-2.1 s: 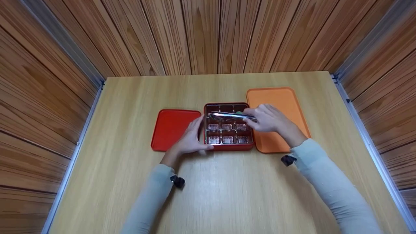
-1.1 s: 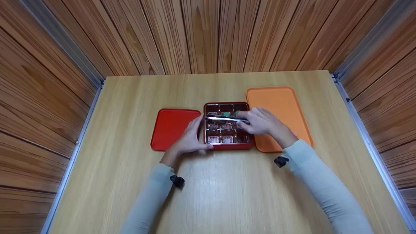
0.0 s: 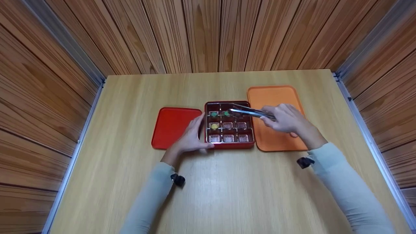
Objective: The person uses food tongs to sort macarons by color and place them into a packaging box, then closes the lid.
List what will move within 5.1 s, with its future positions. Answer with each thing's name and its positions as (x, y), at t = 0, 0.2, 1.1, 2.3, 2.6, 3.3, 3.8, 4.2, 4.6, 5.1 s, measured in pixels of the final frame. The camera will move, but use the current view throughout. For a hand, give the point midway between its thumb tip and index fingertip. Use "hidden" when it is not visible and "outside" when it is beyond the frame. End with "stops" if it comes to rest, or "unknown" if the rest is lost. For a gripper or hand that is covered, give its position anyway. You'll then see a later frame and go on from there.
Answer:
metal food tongs: (252, 112) (265, 111) (296, 119) (295, 123) (294, 124) (294, 123) (294, 122) (296, 117) (289, 114) (271, 109)
right hand: (264, 117) (277, 117) (308, 125) (308, 129) (307, 129) (307, 128) (307, 129) (308, 125) (301, 120) (285, 116)

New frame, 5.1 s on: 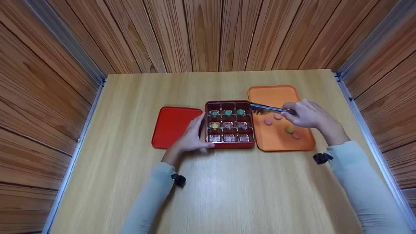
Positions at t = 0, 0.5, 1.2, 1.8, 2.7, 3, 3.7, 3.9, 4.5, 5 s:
metal food tongs: (272, 109) (254, 111) (245, 116) (245, 117) (247, 114) (255, 113) (284, 117) (292, 119) (305, 124) (304, 127)
right hand: (285, 116) (267, 117) (258, 121) (260, 122) (261, 119) (269, 119) (297, 124) (305, 126) (319, 131) (318, 133)

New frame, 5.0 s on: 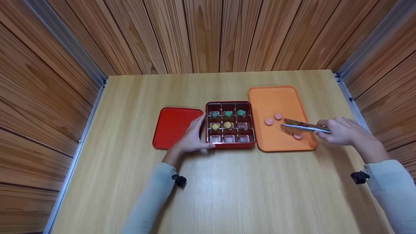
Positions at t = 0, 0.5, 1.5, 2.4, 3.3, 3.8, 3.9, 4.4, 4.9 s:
metal food tongs: (305, 127) (305, 127) (304, 118) (274, 110) (258, 117) (258, 118) (258, 118) (258, 118) (262, 117)
yellow macaron: (290, 130) (290, 129) hidden hidden hidden hidden hidden (242, 125) (242, 125)
right hand: (318, 134) (317, 134) (316, 125) (287, 116) (272, 123) (271, 124) (271, 124) (270, 124) (273, 122)

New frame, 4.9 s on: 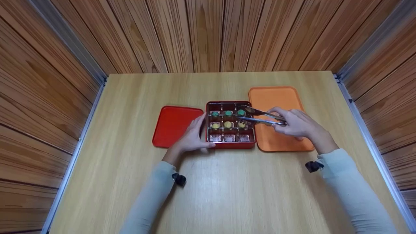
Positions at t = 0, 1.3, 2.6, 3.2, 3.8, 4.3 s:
metal food tongs: (263, 117) (291, 117) (283, 122) (282, 122) (281, 116) (270, 113)
right hand: (273, 122) (300, 122) (292, 127) (292, 127) (292, 122) (279, 118)

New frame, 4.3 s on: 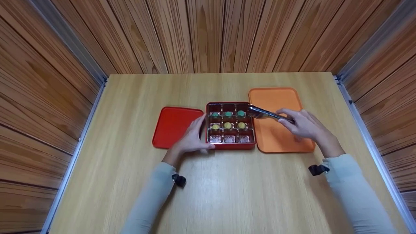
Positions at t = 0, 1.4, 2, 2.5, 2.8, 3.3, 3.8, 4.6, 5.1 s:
metal food tongs: (270, 114) (231, 132) (230, 132) (231, 130) (234, 127) (251, 121) (272, 117) (291, 113) (291, 114)
right hand: (279, 119) (242, 134) (241, 134) (242, 132) (245, 129) (260, 125) (281, 122) (301, 119) (301, 119)

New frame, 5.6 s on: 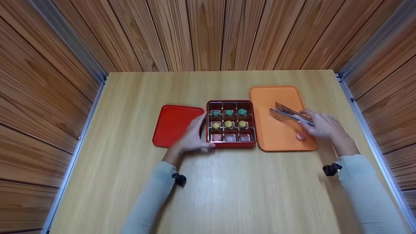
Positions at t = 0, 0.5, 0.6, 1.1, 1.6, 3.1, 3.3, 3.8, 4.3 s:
metal food tongs: (292, 114) (292, 115) (292, 115) (295, 112) (288, 111) (251, 128) (249, 129) stops
pink macaron: (279, 115) (279, 114) (279, 114) hidden hidden hidden hidden hidden (230, 137)
right hand: (301, 120) (302, 120) (302, 120) (304, 118) (298, 117) (262, 132) (261, 133) stops

